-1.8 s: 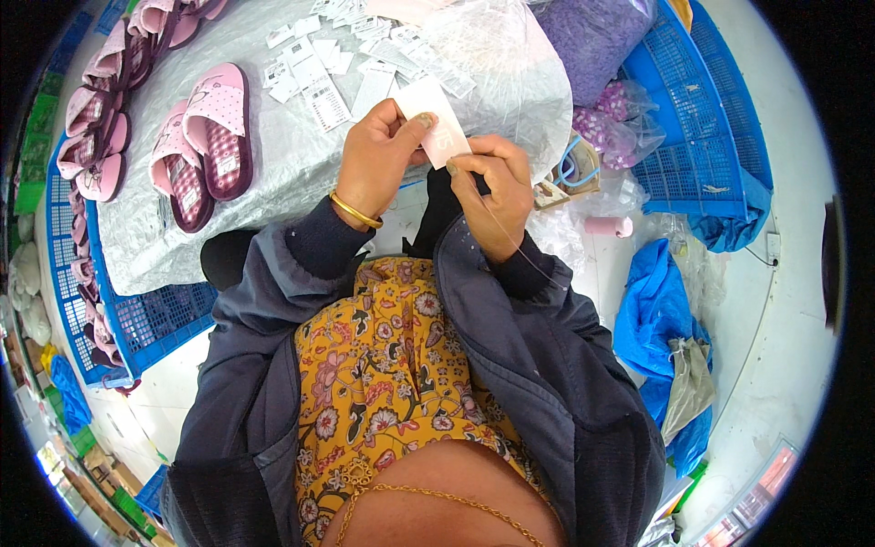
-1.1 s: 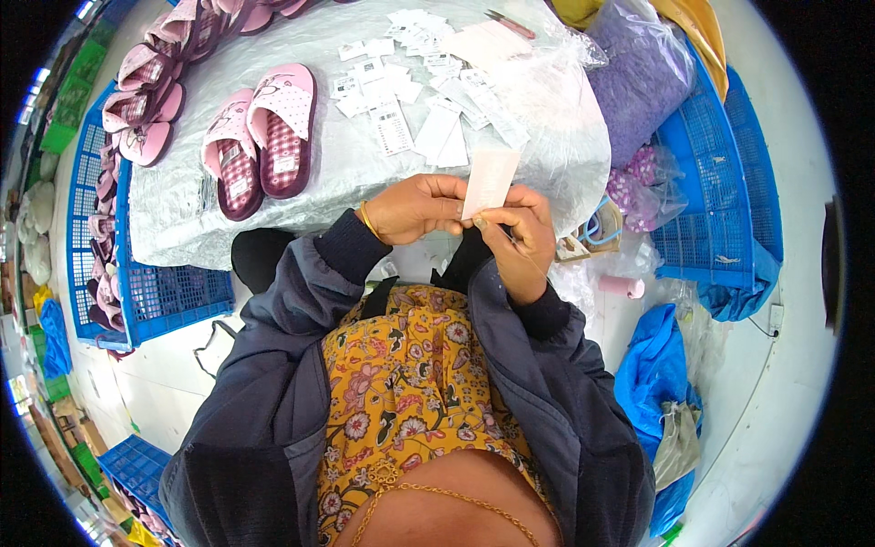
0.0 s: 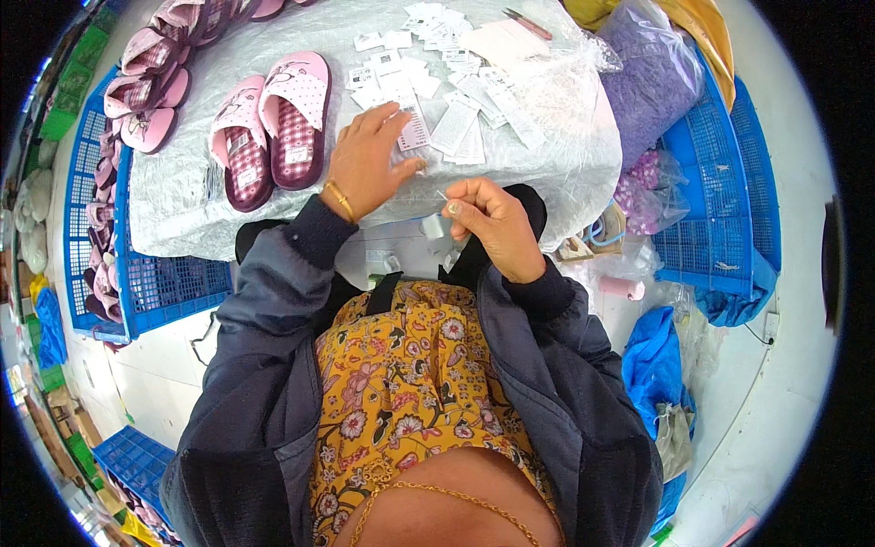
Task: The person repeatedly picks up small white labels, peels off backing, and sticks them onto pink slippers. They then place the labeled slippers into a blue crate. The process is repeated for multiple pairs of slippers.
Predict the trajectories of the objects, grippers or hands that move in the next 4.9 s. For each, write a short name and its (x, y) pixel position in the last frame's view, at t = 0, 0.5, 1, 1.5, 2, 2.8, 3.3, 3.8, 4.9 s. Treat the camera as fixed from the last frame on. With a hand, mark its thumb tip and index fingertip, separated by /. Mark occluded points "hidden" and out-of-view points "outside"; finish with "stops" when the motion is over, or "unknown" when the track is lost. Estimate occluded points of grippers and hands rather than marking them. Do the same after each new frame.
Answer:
pale pink hang tag: (435, 226) (449, 219) hidden hidden hidden (430, 257) (429, 259) (431, 262) (460, 247)
long white barcode label: (410, 126) (398, 117) (402, 186) (398, 214) (404, 241) (413, 213) (389, 247) (391, 225) (441, 206)
needle with thread: (444, 198) (456, 169) (408, 180) hidden hidden (420, 205) (401, 218) (406, 200) (464, 190)
left hand: (420, 162)/(410, 122) (386, 167)/(391, 152) (394, 211)/(395, 198) (399, 224)/(403, 213) (404, 211)/(404, 205) (406, 218)/(400, 213) (390, 207)/(386, 210) (397, 165)/(395, 160) (436, 110)/(427, 105)
right hand: (455, 204)/(447, 197) (463, 175)/(451, 175) (417, 183)/(415, 177) (412, 210)/(411, 195) (424, 208)/(423, 197) (424, 214)/(425, 196) (415, 231)/(418, 218) (413, 213)/(414, 204) (464, 203)/(464, 197)

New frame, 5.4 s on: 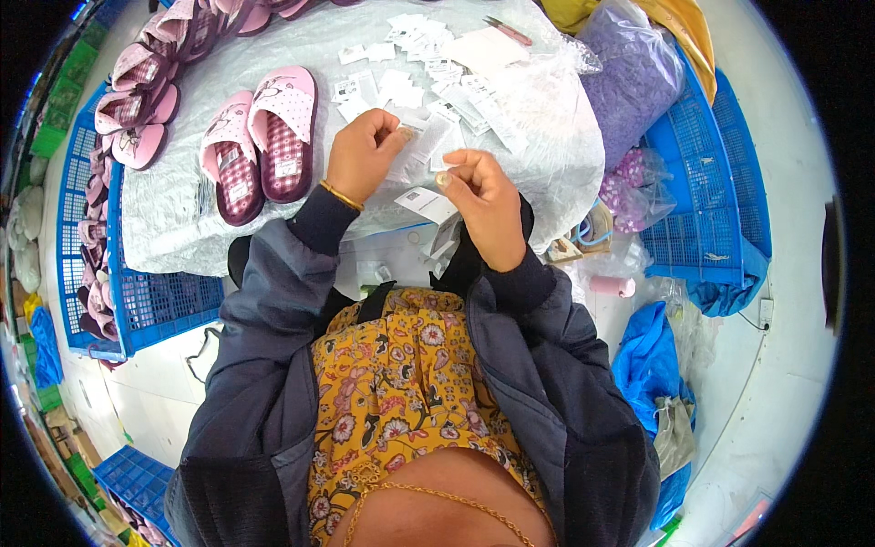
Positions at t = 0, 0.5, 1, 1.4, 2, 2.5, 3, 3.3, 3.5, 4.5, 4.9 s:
pale pink hang tag: (444, 239) (447, 233) (439, 245) (441, 241) (434, 257) (441, 260) (444, 240) (435, 225) (420, 224) hidden hidden
long white barcode label: (427, 204) (423, 204) (426, 206) (427, 208) (420, 221) (431, 214) (418, 207) (396, 213) (397, 213) (358, 226) (333, 285)
white rectangular printed label: (412, 149) (410, 172) (411, 174) (414, 177) (409, 207) (423, 208) (417, 203) (392, 209) (393, 210) (347, 223) (318, 282)
small white size label: hidden hidden hidden hidden (344, 88) (347, 90) (372, 125) (399, 157) (404, 162) (363, 225) (313, 268)
pink slipper with plaid insole: (232, 157) (232, 157) (232, 157) (232, 157) (232, 157) (232, 157) (232, 157) (232, 157) (232, 157) (232, 157) (253, 169)
needle with thread: (440, 170) (429, 162) (429, 163) (430, 166) (429, 171) (429, 169) (421, 167) (402, 166) (402, 170) (375, 204) (340, 169)
left hand: (406, 134)/(393, 134) (416, 161)/(403, 159) (414, 165)/(402, 162) (416, 171)/(407, 168) (418, 180)/(412, 183) (361, 121)/(353, 109) (359, 127)/(356, 123) (381, 162)/(381, 144) (388, 168)/(392, 151) (289, 161)/(301, 144) (262, 134)/(272, 120)
right hand: (441, 181)/(447, 164) (432, 175)/(440, 146) (432, 178)/(438, 151) (433, 179)/(438, 156) (433, 193)/(438, 173) (433, 189)/(433, 179) (424, 182)/(426, 169) (406, 177)/(417, 145) (406, 179)/(415, 149) (383, 216)/(382, 209) (379, 280)/(372, 271)

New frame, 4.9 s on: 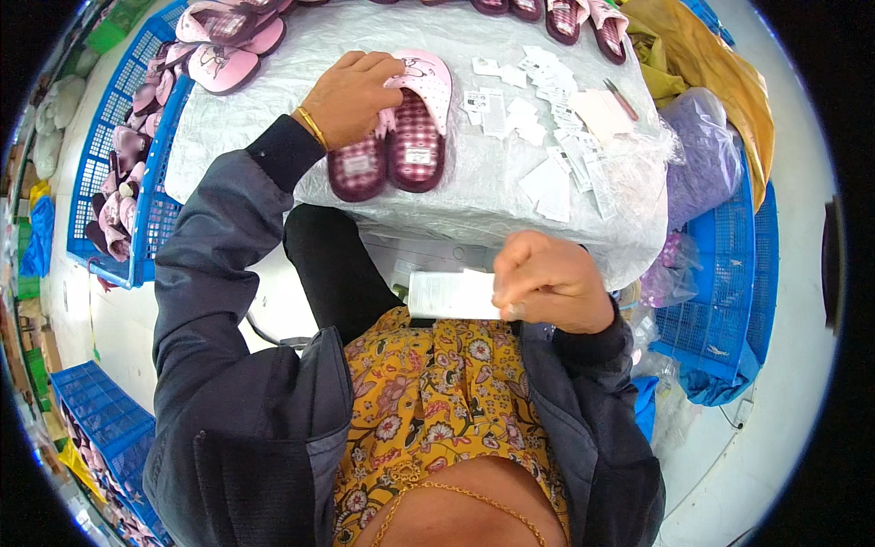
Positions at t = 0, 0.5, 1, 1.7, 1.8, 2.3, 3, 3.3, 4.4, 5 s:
pale pink hang tag: hidden hidden hidden (474, 224) (474, 225) (470, 218) (448, 232) (452, 231) (450, 228) (453, 223)
long white barcode label: (451, 299) (447, 213) (447, 210) (446, 202) (443, 197) (439, 184) (453, 171) (442, 188) (397, 177) (393, 181)
white rectangular printed label: (444, 294) (440, 212) (442, 211) (442, 204) (439, 199) (433, 187) (408, 148) (407, 167) (400, 174) (400, 177)
small white size label: (477, 289) (459, 169) (456, 168) (457, 163) (457, 163) (451, 160) (443, 151) (435, 155) hidden hidden
pink slipper with plaid insole: (355, 141) (389, 153) (390, 158) (391, 159) (390, 159) (391, 158) (390, 159) (390, 166) (396, 154) (400, 154)
pink slipper with plaid insole: (417, 120) (437, 103) (436, 105) (433, 104) (433, 104) (438, 99) (444, 91) (430, 109) (421, 89) (420, 87)
needle with thread: (460, 178) (428, 127) (421, 137) hidden hidden hidden (422, 107) (431, 136) hidden hidden
left hand: (378, 109)/(395, 99) (408, 118)/(424, 104) (404, 113)/(413, 109) (405, 115)/(419, 110) (406, 116)/(419, 112) (415, 113)/(417, 112) (409, 101)/(419, 87) (400, 120)/(399, 104) (393, 141)/(401, 121) (397, 140)/(402, 124)
right hand: (501, 309)/(498, 298) (438, 136)/(438, 127) (425, 143)/(435, 127) (428, 143)/(436, 126) (427, 143)/(435, 127) (421, 132)/(435, 124) (427, 113)/(423, 112) (440, 136)/(438, 126) (426, 140)/(429, 127) (422, 138)/(428, 124)

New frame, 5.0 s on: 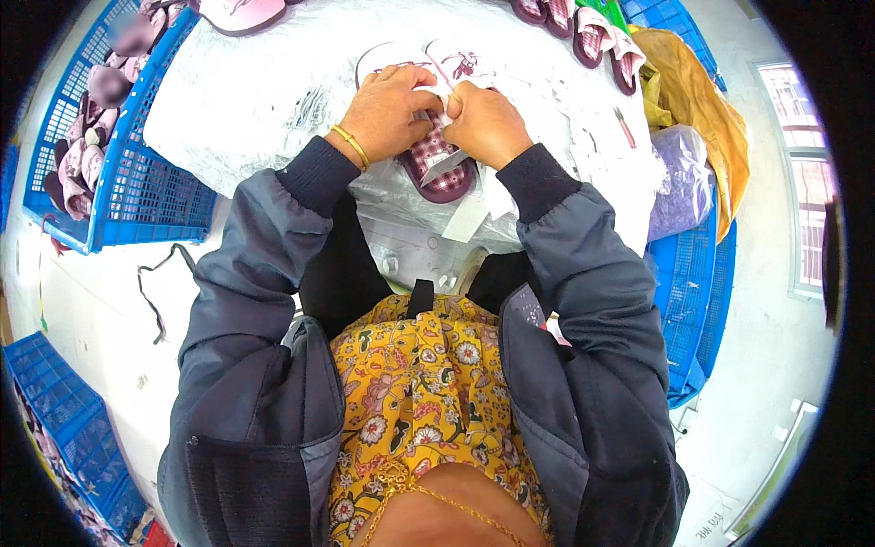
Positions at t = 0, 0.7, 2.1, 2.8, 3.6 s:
pale pink hang tag: (466, 216) (466, 216) (454, 218) (493, 160) (479, 159)
long white barcode label: (444, 167) (449, 158) (537, 152) stops
white rectangular printed label: (440, 163) (443, 154) (527, 120) stops
pink slipper with plaid insole: (465, 77) (468, 73) (486, 107) stops
left hand: (425, 123)/(434, 108) (430, 110)/(435, 101) (431, 81)/(423, 78) (472, 110)/(475, 116) (449, 143)/(465, 135)
right hand: (450, 127)/(459, 114) (445, 122)/(458, 110) (468, 202)/(477, 201) (486, 172)/(497, 152) (485, 165)/(488, 152)

